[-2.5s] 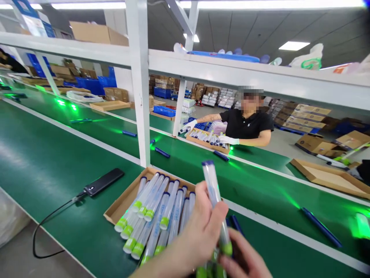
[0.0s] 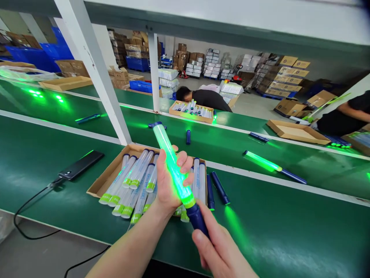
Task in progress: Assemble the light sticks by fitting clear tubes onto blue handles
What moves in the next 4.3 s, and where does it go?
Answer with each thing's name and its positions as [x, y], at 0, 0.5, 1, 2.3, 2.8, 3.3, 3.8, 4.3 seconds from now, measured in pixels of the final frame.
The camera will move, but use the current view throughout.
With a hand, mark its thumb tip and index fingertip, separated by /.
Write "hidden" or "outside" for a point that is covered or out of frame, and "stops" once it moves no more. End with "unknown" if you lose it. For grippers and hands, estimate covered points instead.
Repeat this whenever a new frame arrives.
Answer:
clear tube with green band: [173, 164] [197, 149] [211, 140] [265, 149] stops
dark blue handle: [198, 222] [215, 194] [223, 181] [284, 176] stops
clear tube with green band: hidden hidden hidden [157, 187] [176, 173] [176, 170] [171, 166] [179, 166]
dark blue handle: [188, 137] [188, 137] [188, 137] [200, 219] [195, 203] [198, 229] [194, 222] [199, 220]

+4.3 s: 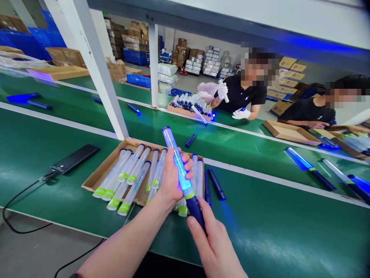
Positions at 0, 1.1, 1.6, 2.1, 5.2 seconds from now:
clear tube with green band: [178, 162] hidden [215, 136] [315, 162] [315, 162]
dark blue handle: [197, 215] hidden [219, 183] [212, 149] [212, 149]
clear tube with green band: hidden hidden hidden [157, 163] [189, 170]
dark blue handle: [191, 141] [191, 141] [191, 141] [247, 147] hidden
left hand: [176, 142]/[180, 151] [275, 238]/[266, 231] [202, 153]/[192, 142] [162, 156]/[157, 153] [197, 164]/[207, 164]

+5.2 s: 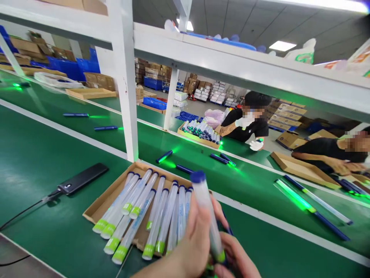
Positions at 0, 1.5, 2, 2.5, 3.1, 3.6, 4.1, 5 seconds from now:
clear tube with green band: [208, 216] [309, 205] stops
clear tube with green band: hidden hidden [178, 190] [179, 190] [188, 188] outside [258, 261] [330, 205]
dark blue handle: [184, 169] hidden outside outside [212, 277] hidden hidden [271, 199]
dark blue handle: [106, 128] [106, 128] [106, 128] [106, 128] [106, 128] [106, 128] [106, 128] [215, 175]

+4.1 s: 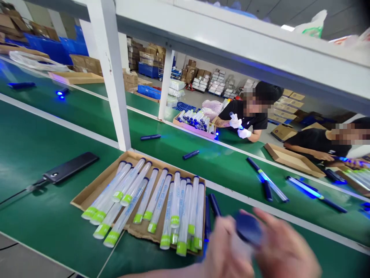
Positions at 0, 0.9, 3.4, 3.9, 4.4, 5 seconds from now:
clear tube with green band: [244, 243] [314, 193] [314, 193] [314, 193] hidden hidden
clear tube with green band: hidden [167, 183] hidden hidden [216, 184] [221, 159]
dark blue handle: [191, 154] [208, 164] hidden hidden [219, 222] [236, 180]
left hand: [276, 266]/[270, 252] [176, 163]/[168, 164] unknown
right hand: [241, 252]/[240, 219] [204, 156]/[202, 158] unknown

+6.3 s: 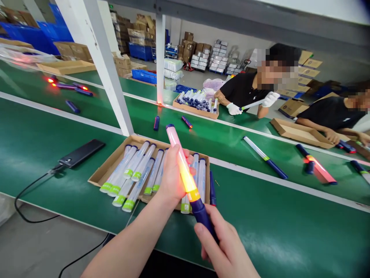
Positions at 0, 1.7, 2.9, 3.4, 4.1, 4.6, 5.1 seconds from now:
clear tube with green band: [183, 164] [212, 157] [278, 153] stops
dark blue handle: [205, 222] [226, 200] [269, 161] stops
clear tube with green band: hidden hidden [167, 152] [167, 160] [173, 160] hidden hidden
dark blue handle: [187, 122] [187, 122] hidden [191, 212] hidden hidden hidden
left hand: [182, 142]/[183, 150] [210, 159]/[208, 155] [160, 131]/[164, 134] [161, 135]/[164, 140] [169, 138]/[171, 141] unknown
right hand: [200, 224]/[196, 207] [217, 182]/[216, 171] unknown

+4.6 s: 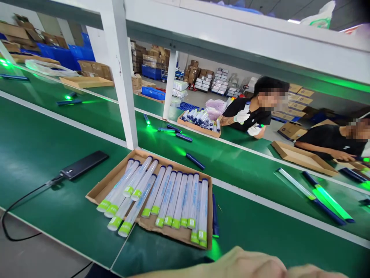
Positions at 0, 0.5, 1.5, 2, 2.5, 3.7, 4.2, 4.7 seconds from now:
clear tube with green band: hidden hidden [166, 158] [191, 178] [190, 180] [189, 180] [195, 187] [203, 196]
dark blue handle: [195, 161] [195, 161] [253, 204] outside [207, 272] [205, 257] hidden hidden

